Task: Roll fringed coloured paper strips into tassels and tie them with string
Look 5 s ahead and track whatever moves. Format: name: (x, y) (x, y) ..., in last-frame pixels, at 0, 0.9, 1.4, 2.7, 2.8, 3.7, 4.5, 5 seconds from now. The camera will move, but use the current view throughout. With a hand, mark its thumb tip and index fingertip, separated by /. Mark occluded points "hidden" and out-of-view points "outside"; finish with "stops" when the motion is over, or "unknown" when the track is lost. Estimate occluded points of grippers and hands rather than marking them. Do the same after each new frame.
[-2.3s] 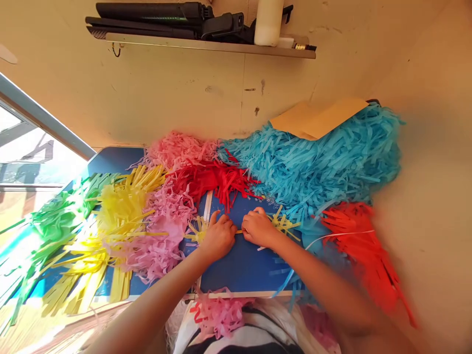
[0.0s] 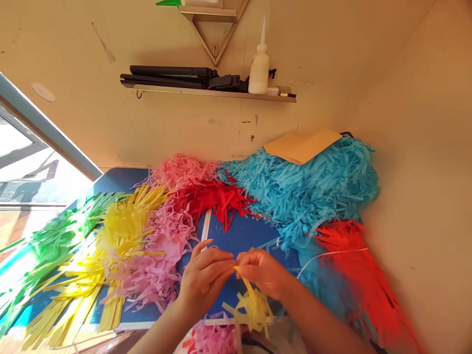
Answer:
yellow fringed paper tassel: (251, 300) (229, 298) (219, 303) (223, 332) (225, 327) (232, 323) (253, 312) hidden
white string: (326, 254) (326, 254) (326, 254) (326, 254) (326, 254) (326, 254) (326, 254) (307, 259)
left hand: (230, 265)/(236, 266) (227, 275)/(234, 274) (223, 261)/(221, 273) (238, 278)/(239, 281) (237, 277)/(238, 285) (240, 278)/(245, 281) (247, 279)/(245, 281) unknown
right hand: (237, 269)/(240, 274) (234, 258)/(233, 260) (248, 217)/(246, 216) (248, 271)/(247, 272) (247, 273)/(245, 271) (250, 275)/(244, 278) (258, 273)/(253, 272) (330, 248)/(324, 248)

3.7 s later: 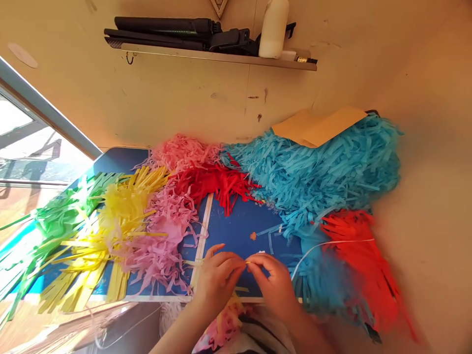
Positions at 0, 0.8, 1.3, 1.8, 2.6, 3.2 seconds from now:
yellow fringed paper tassel: (232, 307) (253, 298) hidden hidden (241, 314) (230, 299)
white string: (324, 243) (324, 243) (308, 248) (319, 258) (285, 256) (243, 261)
right hand: (252, 262)/(245, 265) (260, 261)/(255, 260) (335, 239)/(329, 238) (344, 236)/(333, 230) (315, 218)/(319, 216) (249, 265)/(246, 272)

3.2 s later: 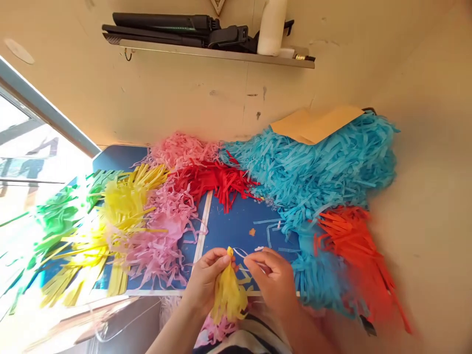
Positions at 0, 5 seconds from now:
yellow fringed paper tassel: (229, 291) (206, 304)
left hand: (233, 256)/(228, 255) outside

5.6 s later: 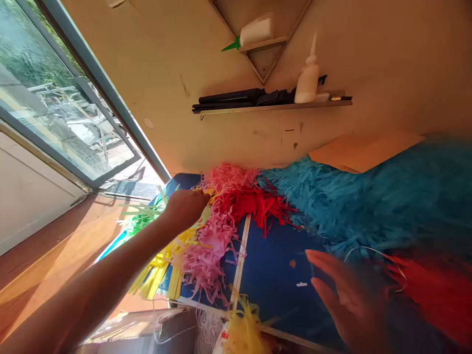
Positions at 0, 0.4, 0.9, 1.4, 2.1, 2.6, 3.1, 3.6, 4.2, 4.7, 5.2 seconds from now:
light green fringed paper tassel: (205, 210) (238, 219) (237, 241) (274, 261) (275, 264) (272, 265) (271, 264) (272, 264) stops
left hand: (200, 202)/(202, 205) (237, 221)/(246, 216) (225, 245)/(238, 236) (264, 272)/(276, 267) (262, 262)/(262, 263) (260, 259)/(255, 264) (258, 256)/(258, 250) (262, 266)/(265, 268) (261, 261)/(261, 263) (259, 256)/(257, 259) (260, 254)/(254, 260)
right hand: (320, 280)/(312, 260) (229, 258)/(225, 231) unknown

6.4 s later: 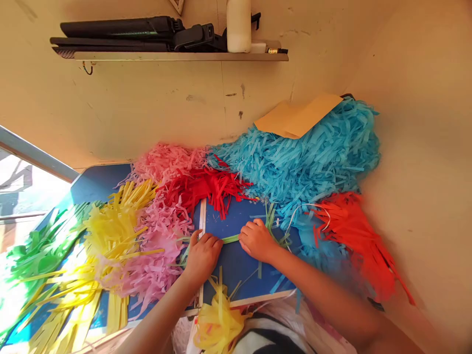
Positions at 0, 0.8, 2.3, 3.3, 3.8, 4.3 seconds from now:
light green fringed paper tassel: (231, 239) (234, 238) (236, 241) (235, 241) (248, 257) (267, 305)
left hand: (219, 242)/(223, 244) (219, 238)/(217, 243) (222, 245)/(222, 247) (231, 245)/(235, 246) (230, 249)/(236, 250) (238, 264)/(246, 266)
right hand: (240, 239)/(241, 241) (248, 231)/(252, 235) (249, 236)/(251, 237) (241, 238)/(239, 241) (237, 241)/(236, 247) (246, 273)/(249, 275)

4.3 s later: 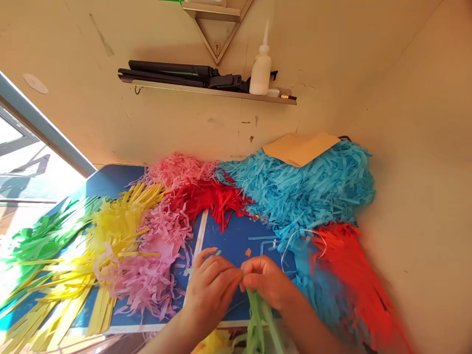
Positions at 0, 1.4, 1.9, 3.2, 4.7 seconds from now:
light green fringed paper tassel: (258, 320) (224, 306) (230, 313) (225, 299) (240, 308)
left hand: (235, 275)/(243, 278) (231, 265)/(233, 269) (238, 277)/(241, 284) (245, 280)/(249, 281) (248, 278)/(246, 277)
right hand: (242, 284)/(244, 289) (237, 266)/(238, 264) (245, 276)/(245, 275) (255, 279)/(254, 278) (330, 234)/(325, 233)

